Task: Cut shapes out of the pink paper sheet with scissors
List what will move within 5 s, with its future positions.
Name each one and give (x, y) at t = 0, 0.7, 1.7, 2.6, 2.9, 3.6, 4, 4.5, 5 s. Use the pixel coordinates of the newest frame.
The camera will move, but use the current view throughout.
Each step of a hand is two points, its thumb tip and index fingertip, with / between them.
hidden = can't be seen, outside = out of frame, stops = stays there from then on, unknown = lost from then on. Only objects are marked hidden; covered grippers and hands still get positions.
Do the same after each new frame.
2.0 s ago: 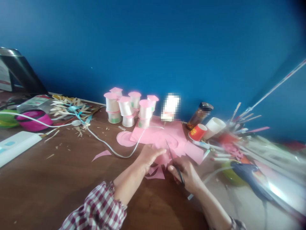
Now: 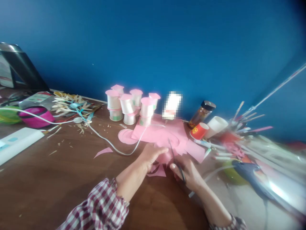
black-handled scissors: (175, 162) (176, 161) (175, 161) (176, 163) (176, 163) (176, 163) (176, 163) (178, 158) (179, 156)
right hand: (170, 163)/(172, 170) (170, 163)/(174, 170) (169, 164)/(173, 171) (169, 165)/(173, 172) (170, 165)/(175, 172) (170, 165)/(178, 174) (170, 165)/(176, 173) (172, 161)/(175, 166) (172, 158)/(173, 160)

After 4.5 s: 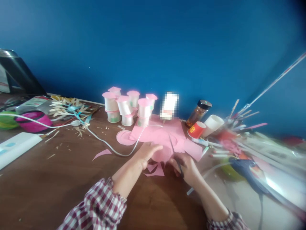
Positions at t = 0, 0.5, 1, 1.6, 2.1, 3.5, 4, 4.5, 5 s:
black-handled scissors: (175, 157) (177, 155) (178, 155) (184, 156) (182, 155) (172, 157) stops
rounded pink paper piece: (162, 153) (163, 151) (162, 156) (170, 159) (170, 151) (163, 147) stops
left hand: (164, 146)/(163, 147) (164, 144)/(163, 144) (164, 148)/(162, 149) (172, 155)/(170, 156) (177, 150)/(175, 153) (166, 145)/(164, 147) stops
right hand: (169, 160)/(173, 165) (170, 158)/(170, 160) (171, 160)/(171, 161) (178, 157)/(179, 165) (176, 156)/(176, 162) (168, 159)/(169, 167) stops

